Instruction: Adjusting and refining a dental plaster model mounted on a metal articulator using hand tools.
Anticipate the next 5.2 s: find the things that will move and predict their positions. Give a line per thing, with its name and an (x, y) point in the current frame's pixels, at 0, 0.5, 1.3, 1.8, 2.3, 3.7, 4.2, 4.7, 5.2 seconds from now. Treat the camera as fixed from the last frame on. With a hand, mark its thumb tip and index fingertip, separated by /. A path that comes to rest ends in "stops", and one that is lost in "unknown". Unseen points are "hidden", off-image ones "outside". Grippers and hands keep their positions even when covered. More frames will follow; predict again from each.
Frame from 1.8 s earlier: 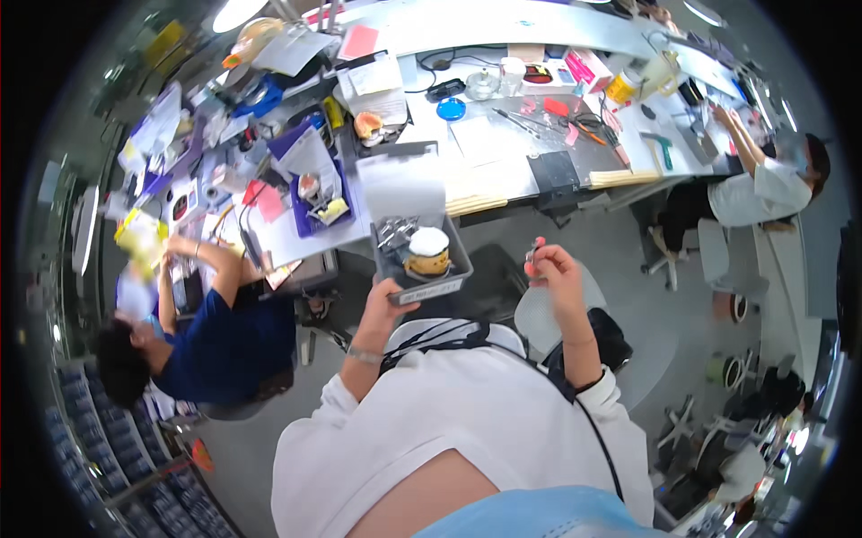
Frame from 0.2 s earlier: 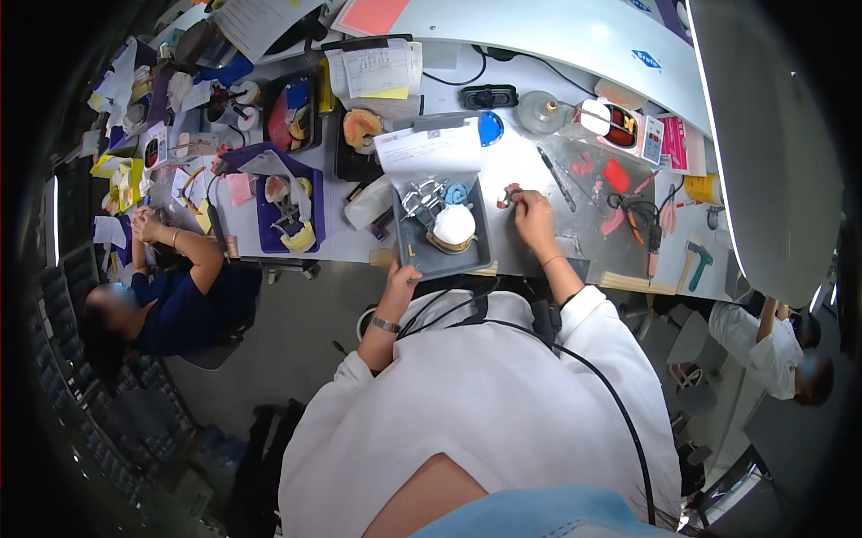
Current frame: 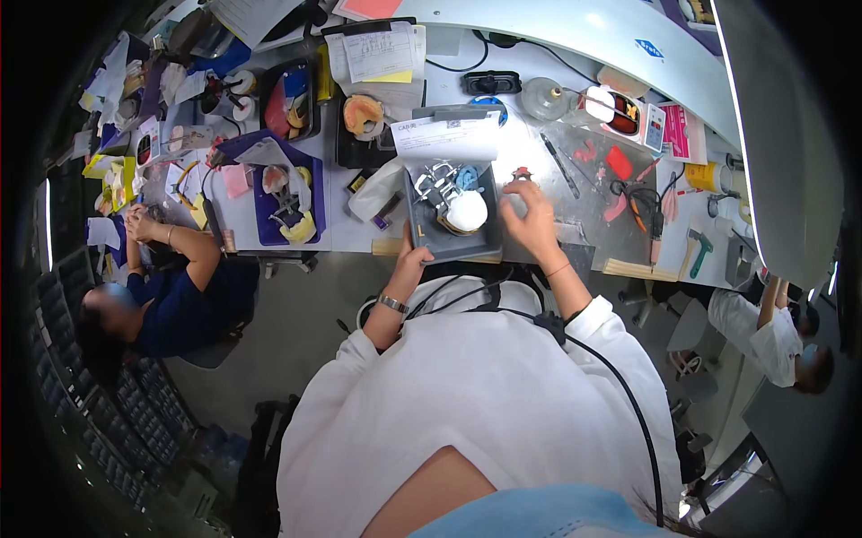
yellow dental model on metal articulator: (459, 208) (455, 226) (449, 278) (417, 268) (418, 239) (399, 264) (409, 275) (402, 270) (405, 269)
orange-handled pliers: (633, 206) (633, 206) (633, 206) (633, 206) (632, 201) (589, 230) (487, 290) (479, 293) (473, 288)
left hand: (427, 255)/(419, 215) (418, 247)/(414, 219) (465, 316)/(442, 232) (440, 314)/(404, 219) (430, 284)/(397, 210) (427, 292)/(382, 230) (427, 294)/(396, 241) (417, 293)/(388, 237) (419, 293)/(393, 235)
right hand: (506, 206)/(508, 192) (450, 241)/(468, 219) (487, 228)/(473, 255) (602, 227)/(610, 230) (633, 214)/(637, 209) (574, 255)/(577, 227) (498, 298)/(485, 267) (491, 303)/(476, 272) (488, 289)/(482, 271)

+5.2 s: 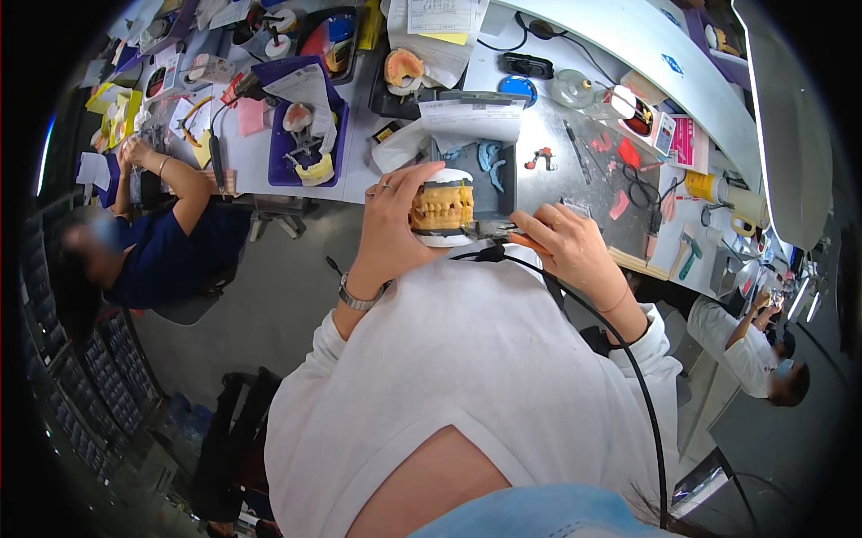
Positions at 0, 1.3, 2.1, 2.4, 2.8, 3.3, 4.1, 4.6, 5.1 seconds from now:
yellow dental model on metal articulator: (444, 207) (475, 246) (419, 239) (407, 256) (400, 251) (371, 219) (435, 243) (440, 250) (445, 251)
orange-handled pliers: (512, 234) (547, 234) (554, 294) (542, 309) (536, 302) (605, 203) (618, 209) stops
left hand: (451, 237)/(442, 169) (474, 279)/(487, 204) (376, 215)/(411, 168) (366, 209)/(403, 170) (388, 183)/(432, 158) (359, 279)/(359, 168) (446, 269)/(410, 186) (460, 276)/(408, 190) (475, 296)/(414, 198)
right hand: (522, 239)/(520, 221) (552, 234)/(551, 215) (544, 301)/(534, 272) (511, 314)/(499, 291) (511, 303)/(499, 288) (595, 212)/(602, 204) (539, 223)/(512, 223) (501, 222)/(498, 227) (503, 215)/(492, 215)

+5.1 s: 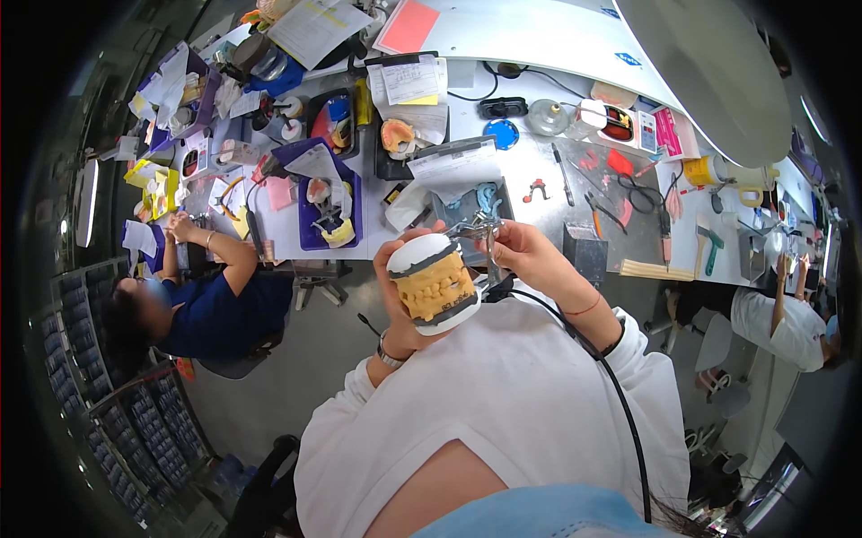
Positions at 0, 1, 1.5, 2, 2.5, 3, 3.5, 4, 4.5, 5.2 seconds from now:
yellow dental model on metal articulator: (438, 280) (399, 305) (393, 336) (394, 339) (392, 340) (395, 347) (390, 360) (408, 354) (406, 359) (472, 251)
left hand: (466, 312)/(401, 238) (332, 279)/(360, 267) (328, 328)/(350, 313) (336, 333)/(349, 330) (356, 329)/(341, 329) (321, 330)/(343, 316) (362, 357)/(347, 345) (384, 339)/(363, 334) (377, 342)/(363, 335) (498, 273)/(447, 220)
right hand: (487, 242)/(480, 245) (464, 252)/(480, 239) (459, 266)/(467, 253) (456, 267)/(471, 258) (457, 266)/(470, 261) (454, 274)/(470, 266) (459, 291)/(473, 282) (470, 282)/(481, 266) (473, 292)/(485, 276) (520, 221)/(516, 225)

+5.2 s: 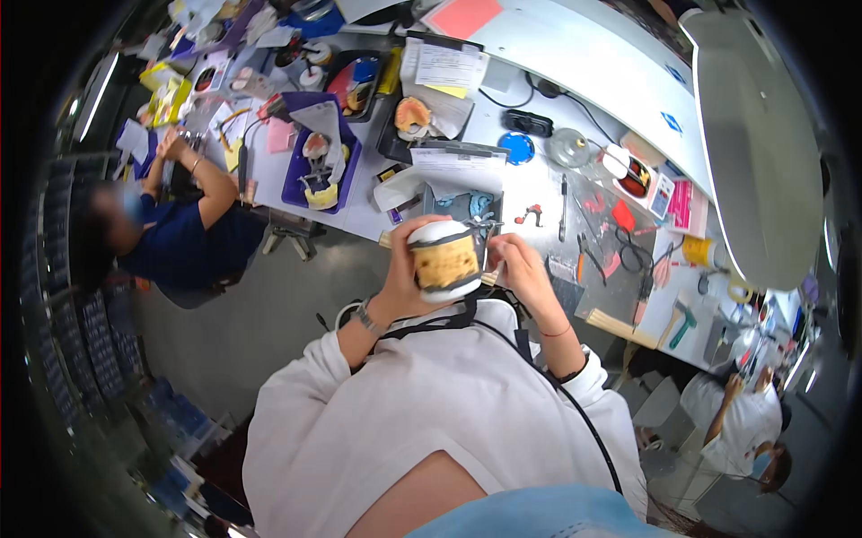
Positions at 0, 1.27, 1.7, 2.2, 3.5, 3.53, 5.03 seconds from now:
yellow dental model on metal articulator: (447, 260) (399, 260) hidden hidden hidden hidden hidden
yellow dental model on metal articulator: hidden hidden hidden hidden (134, 221) (134, 221) (102, 247)
left hand: (466, 289)/(432, 223) (331, 276)/(324, 257) (269, 340)/(260, 335) (222, 378)/(216, 378) (122, 321)/(121, 317) (118, 313)/(117, 308) (105, 258)/(101, 241)
right hand: (506, 243)/(501, 246) (321, 299)/(337, 295) (270, 343)/(275, 334) (211, 370)/(214, 361) (147, 267)/(150, 263) (147, 267)/(150, 264) (112, 230)/(115, 233)

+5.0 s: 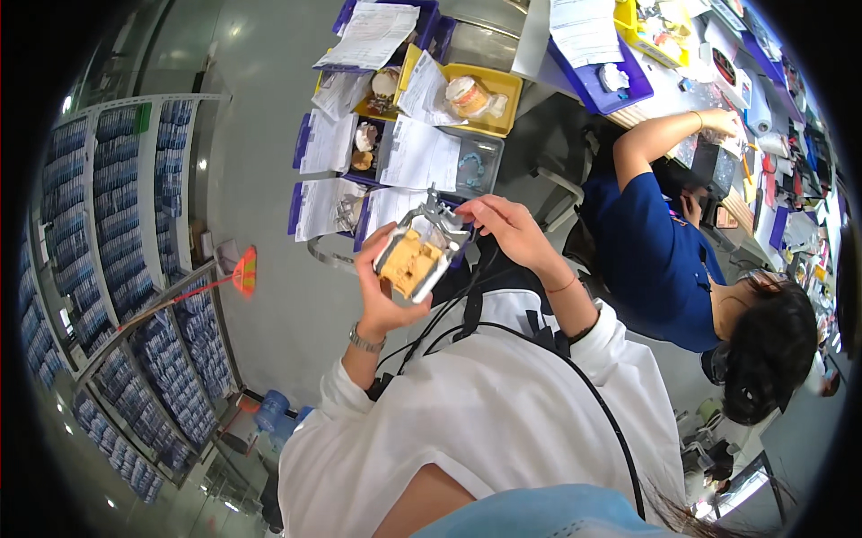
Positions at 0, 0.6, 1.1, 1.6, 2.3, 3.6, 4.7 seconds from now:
yellow dental model on metal articulator: (416, 258) (402, 318) (402, 323) (402, 320) (411, 330) (409, 360) (443, 187)
left hand: (429, 291)/(386, 239) (437, 353)/(363, 314) (436, 351)/(362, 325) (434, 347)/(364, 322) (446, 357)/(371, 335) (450, 370)/(367, 367) (459, 208)/(431, 166)
right hand: (476, 207)/(466, 214) (446, 265)/(460, 254) (446, 268)/(454, 266) (440, 263)/(447, 255) (448, 266)/(453, 266) (436, 295)/(442, 289) (510, 254)/(522, 244)

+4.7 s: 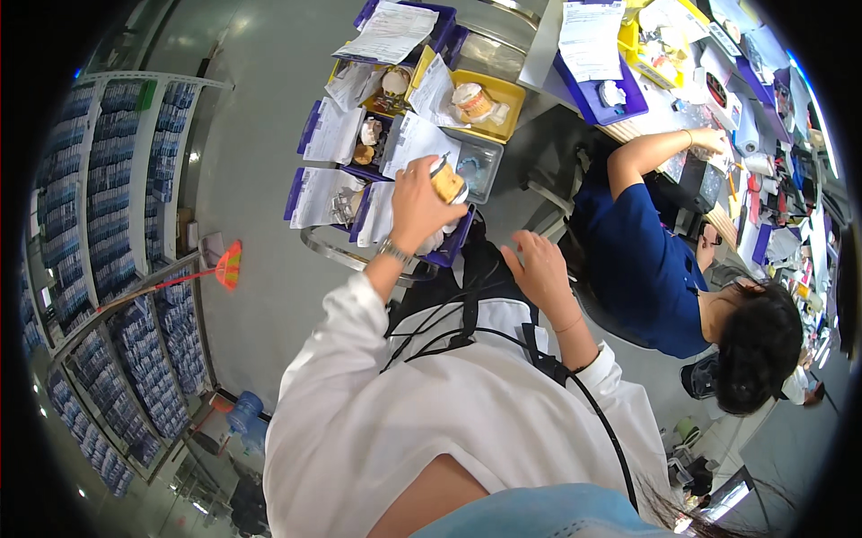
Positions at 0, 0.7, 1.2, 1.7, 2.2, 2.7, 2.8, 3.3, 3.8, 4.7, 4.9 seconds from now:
yellow dental model on metal articulator: hidden hidden hidden hidden (781, 294) (781, 294) (781, 294) (781, 294) (772, 281) (804, 336) (804, 345)
yellow dental model on metal articulator: (446, 182) (472, 157) (458, 148) hidden hidden hidden hidden hidden hidden hidden hidden
left hand: (459, 204)/(436, 160) (481, 168)/(467, 130) (470, 169)/(462, 122) (589, 399)/(598, 378) (674, 438)/(686, 428) (707, 423)/(716, 412) (717, 423)/(726, 413) (774, 333)/(777, 323) (774, 286)/(772, 269) (803, 346)/(806, 327) (804, 355)/(806, 336)
right hand: (507, 251)/(519, 242) (483, 327)/(494, 328) (513, 389)/(520, 389) (577, 454)/(577, 452) (649, 459)/(650, 458) (691, 436)/(692, 435) (704, 431)/(705, 429) (745, 385)/(745, 383) (771, 348)/(771, 347) (804, 345)/(809, 330) (803, 353)/(810, 339)

